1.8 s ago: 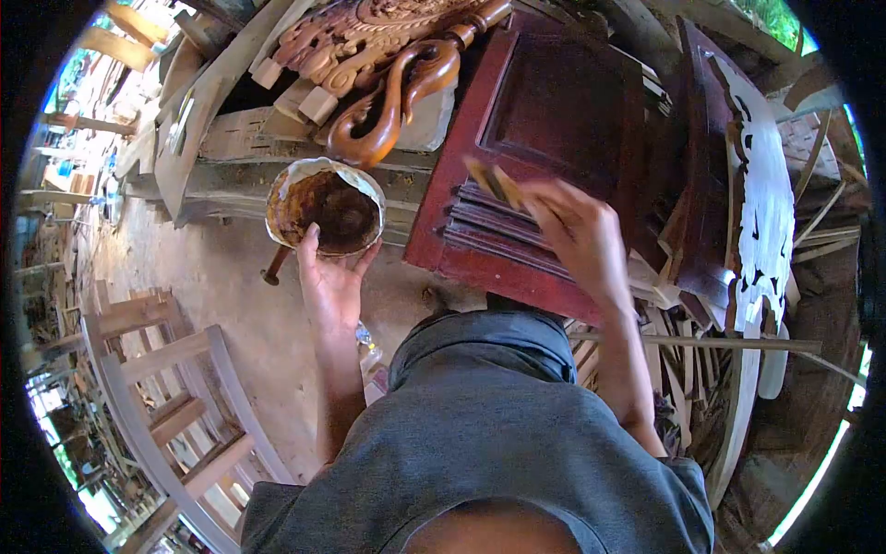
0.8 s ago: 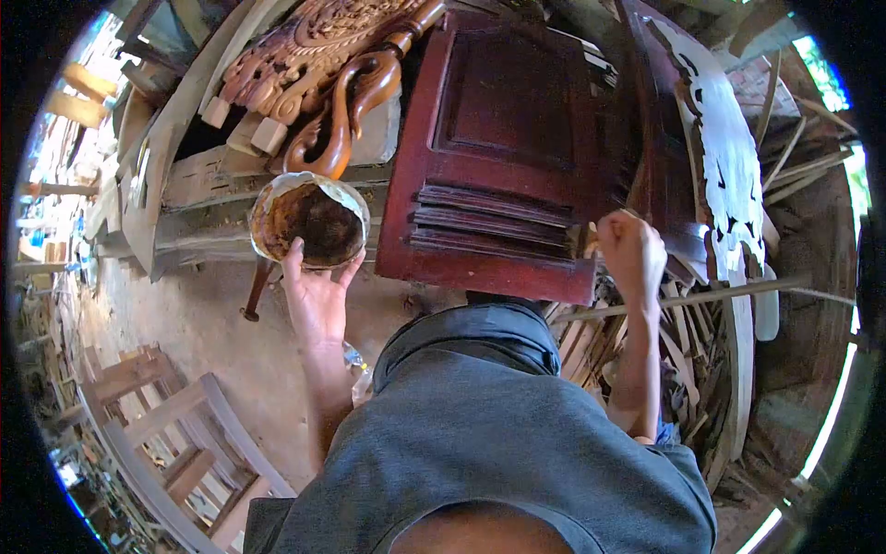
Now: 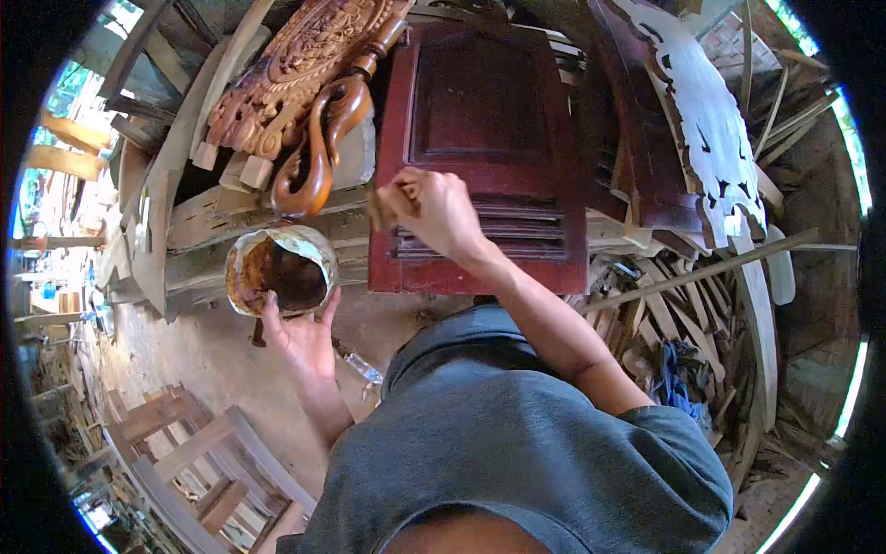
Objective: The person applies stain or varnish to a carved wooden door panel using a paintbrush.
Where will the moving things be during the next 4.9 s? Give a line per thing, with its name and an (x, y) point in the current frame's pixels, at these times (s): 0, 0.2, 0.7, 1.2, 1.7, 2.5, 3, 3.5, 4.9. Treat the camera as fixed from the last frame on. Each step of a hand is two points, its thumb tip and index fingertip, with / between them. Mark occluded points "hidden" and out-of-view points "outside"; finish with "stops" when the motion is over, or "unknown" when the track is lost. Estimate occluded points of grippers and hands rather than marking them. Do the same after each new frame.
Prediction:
stained white plastic container: (282, 270) (293, 269) (287, 274) (287, 283) (297, 268) (302, 259) (324, 238) (334, 221) (364, 295)
wooden-handled paintbrush: (386, 204) (487, 196) (421, 193) (498, 195) (542, 220) (615, 237) (573, 118) (553, 162) (359, 327)
left hand: (268, 296)/(273, 270) (277, 292)/(281, 272) (274, 298)/(279, 274) (275, 309)/(279, 285) (282, 293)/(286, 270) (288, 283)/(296, 261) (308, 261)/(316, 236) (320, 241)/(324, 223) (370, 328)/(315, 285)
right hand: (395, 192)/(402, 195) (504, 179)/(509, 178) (431, 199)/(426, 184) (498, 202)/(505, 196) (545, 231)/(541, 221) (619, 227)/(622, 229) (591, 133)/(586, 123) (571, 136)/(566, 142) (393, 359)/(385, 339)

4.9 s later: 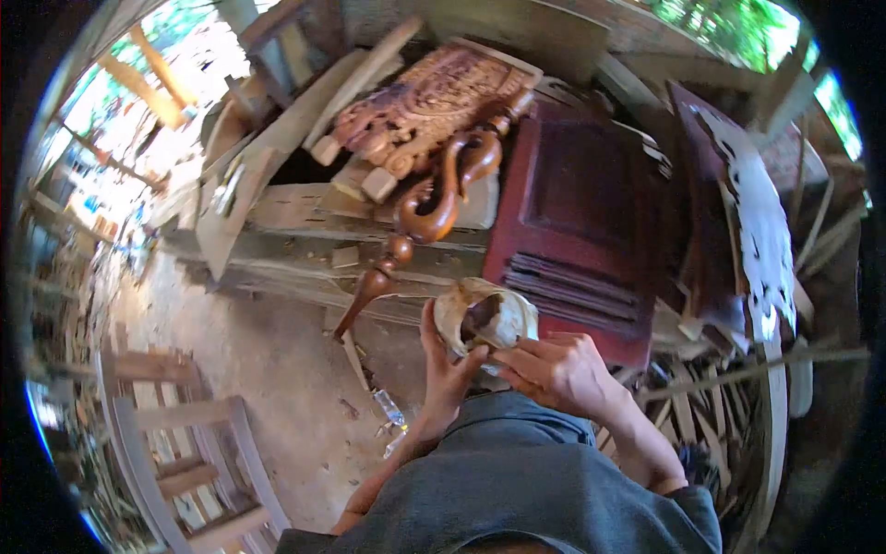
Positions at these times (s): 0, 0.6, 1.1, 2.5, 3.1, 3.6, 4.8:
stained white plastic container: (485, 320) (438, 298) (494, 296) (415, 367) (431, 327) (422, 328) (477, 277)
wooden-handled paintbrush: (490, 342) (597, 293) (670, 326) (518, 325) (560, 293) (635, 293) (602, 337)
left hand: (487, 349)/(434, 301) (434, 318)/(387, 298) (494, 316)/(468, 303) (413, 388)/(394, 372) (424, 348)/(405, 326) (411, 344)/(406, 325) (467, 292)/(462, 271)
right hand: (513, 377)/(511, 358) (602, 309)/(603, 305) (684, 311)/(682, 316) (543, 308)/(542, 312) (566, 293)/(571, 301) (647, 282)/(641, 294) (600, 348)/(606, 355)

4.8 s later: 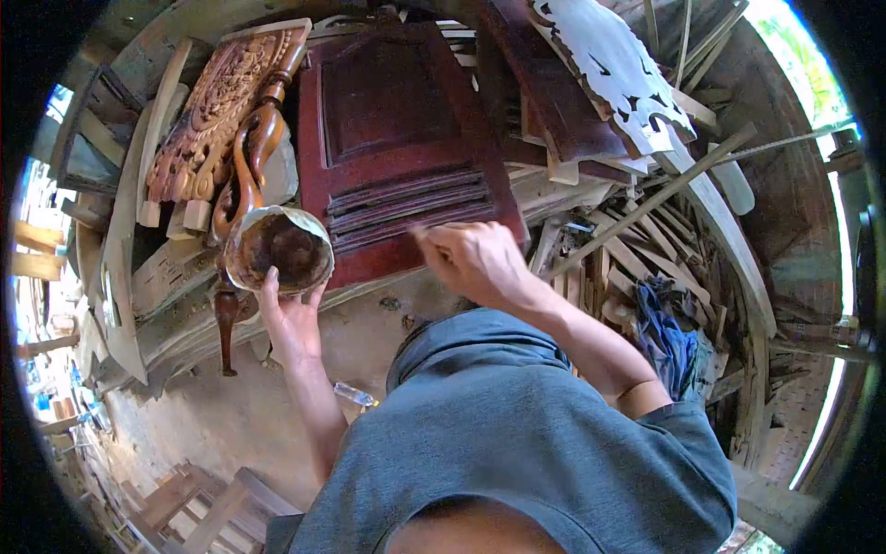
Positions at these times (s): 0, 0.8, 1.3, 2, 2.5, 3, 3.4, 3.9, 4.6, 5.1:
stained white plastic container: (278, 251) (365, 254) (310, 258) (311, 249) (337, 227) (339, 272) (346, 246) (342, 238) (355, 218) (369, 238)
wooden-handled paintbrush: (425, 238) (376, 267) (515, 166) (422, 80) (335, 65) (333, 37) (374, 31) (415, 16) (468, 134) (407, 228)
left hand: (269, 273)/(270, 252) (364, 283)/(316, 242) (303, 283)/(265, 268) (314, 267)/(285, 271) (338, 241)/(324, 241) (377, 277)/(335, 291) (376, 256)/(338, 266) (336, 253)/(330, 255) (349, 232)/(334, 221) (374, 259)/(316, 247)
right hand: (428, 250)/(444, 254) (416, 302)/(400, 278) (515, 155)/(530, 168) (430, 76)/(435, 85) (331, 65)/(331, 68) (334, 21)/(337, 31) (382, 11)/(387, 23) (419, 10)/(426, 12) (495, 157)/(493, 156) (473, 234)/(456, 221)

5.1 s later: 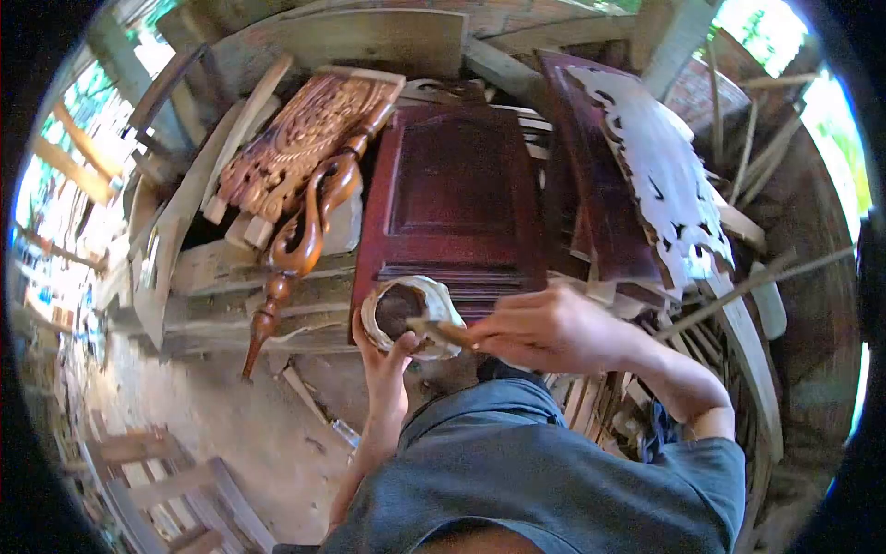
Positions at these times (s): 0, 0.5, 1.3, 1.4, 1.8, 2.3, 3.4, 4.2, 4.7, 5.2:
stained white plastic container: (410, 316) (395, 325) (346, 271) (343, 255) (333, 209) (330, 216) (344, 223) (344, 221) (312, 213) (318, 203)
wooden-handled paintbrush: (443, 332) (491, 258) (477, 186) (519, 167) (389, 191) (407, 147) (442, 104) (504, 126) (400, 161) (493, 214)
left hand: (409, 337)/(362, 308) (390, 345)/(349, 326) (337, 284)/(340, 278) (328, 262)/(337, 259) (315, 213)/(332, 213) (309, 217)/(330, 217) (319, 218)/(346, 221) (313, 216)/(340, 220) (280, 210)/(310, 209) (285, 206)/(311, 201)
right hand: (495, 352)/(485, 336) (535, 246)/(533, 260) (492, 169)/(490, 176) (521, 156)/(524, 163) (396, 183)/(399, 188) (407, 147)/(412, 154) (436, 107)/(446, 113) (506, 112)/(509, 124) (405, 168)/(411, 168) (495, 233)/(498, 233)

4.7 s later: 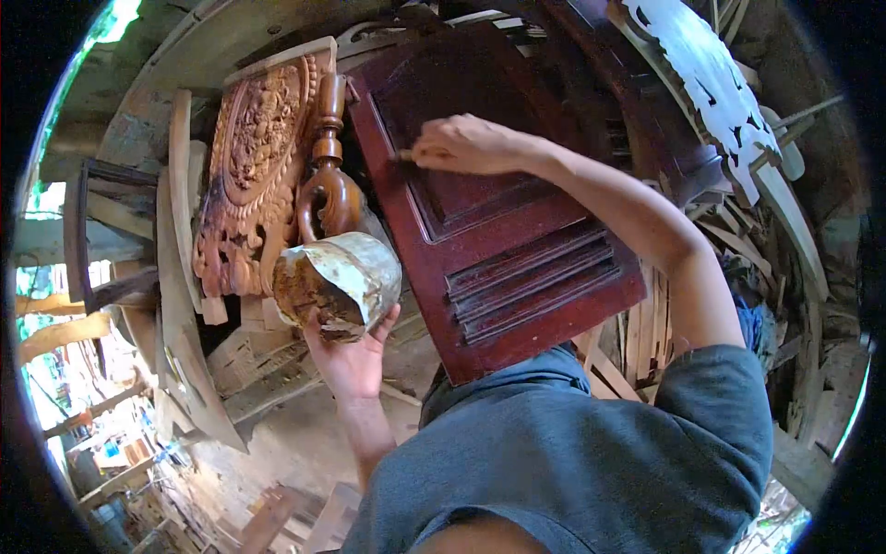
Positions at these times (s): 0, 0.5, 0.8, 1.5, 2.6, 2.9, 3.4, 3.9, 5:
stained white plastic container: (338, 285) (338, 271) (343, 268) (620, 217) (608, 210) (700, 186) (661, 191) (625, 188) (669, 43)
wooden-handled paintbrush: (407, 155) (557, 179) (443, 247) (716, 233) (841, 181) (803, 139) hidden hidden hidden
flat pale fretwork wooden panel: (699, 80) (699, 80) (699, 80) (699, 80) (699, 80) (699, 80) (685, 62) (668, 59) (666, 63)
left hand: (301, 315)/(329, 276) (304, 308)/(325, 268) (309, 305)/(330, 266) (627, 243)/(564, 200) (608, 238)/(586, 204) (705, 209)/(686, 173) (680, 228)/(658, 188) (612, 212)/(628, 177) (676, 59)/(665, 47)
right hand: (421, 163)/(423, 155) (568, 203)/(571, 201) (451, 275)/(449, 260) (723, 279)/(727, 266) (843, 162)/(839, 168) (797, 134)/(795, 137) (760, 119)/(755, 120) (752, 113)/(749, 125) (744, 97)/(731, 95)

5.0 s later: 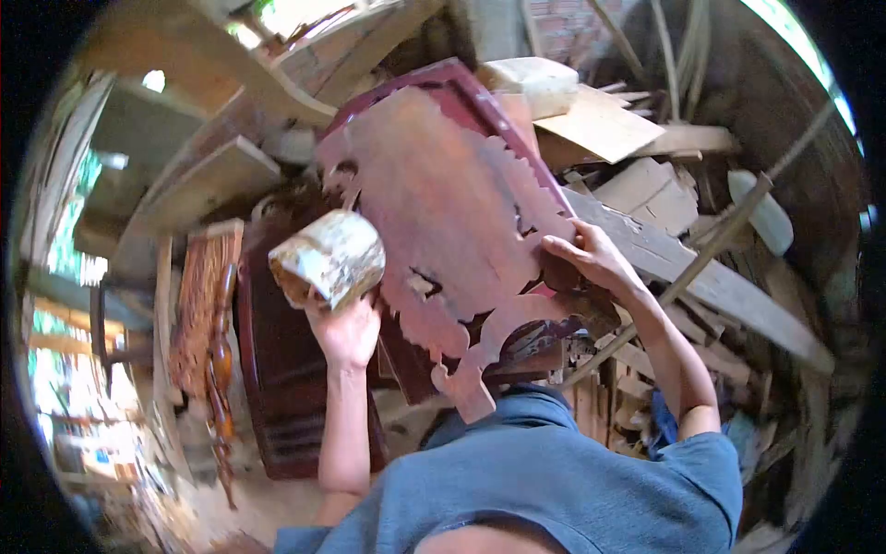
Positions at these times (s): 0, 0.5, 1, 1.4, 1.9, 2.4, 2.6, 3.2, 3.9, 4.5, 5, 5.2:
stained white plastic container: (327, 260) (331, 204) (654, 177) (657, 172) (620, 161) (561, 114) (453, 156) (328, 293) (326, 256) (312, 259) (330, 264) (334, 261)
wooden-handled paintbrush: hidden hidden hidden hidden hidden (730, 282) (697, 221) (583, 192) (768, 439) (760, 355) (734, 336) (734, 339)
flat pale fretwork wooden panel: (440, 229) (486, 200) (678, 255) (670, 238) (632, 215) (628, 201) (615, 220) stops
small wooden stool with teal rag: hidden hidden (496, 190) (496, 190) (496, 190) (496, 190) (496, 190) (472, 192) (699, 325) (748, 290) (736, 285) (737, 287)
left hand: (308, 292)/(342, 256) (363, 251)/(355, 227) (634, 166)/(654, 175) (660, 167)/(661, 184) (624, 153)/(616, 167) (574, 150)/(558, 130) (434, 167)/(451, 165) (313, 311)/(343, 298) (304, 280)/(335, 259) (296, 286)/(325, 264) (312, 292)/(342, 273) (314, 293)/(350, 270)
right hand: (546, 241)/(554, 232) (604, 255)/(603, 236) (725, 307)/(721, 298) (714, 280)/(712, 275) (681, 250)/(678, 256) (686, 227)/(689, 232) (643, 218)/(641, 192) (531, 262)/(520, 249) (679, 430)/(687, 412) (716, 311)/(737, 301) (694, 291)/(718, 284) (693, 291)/(718, 282)

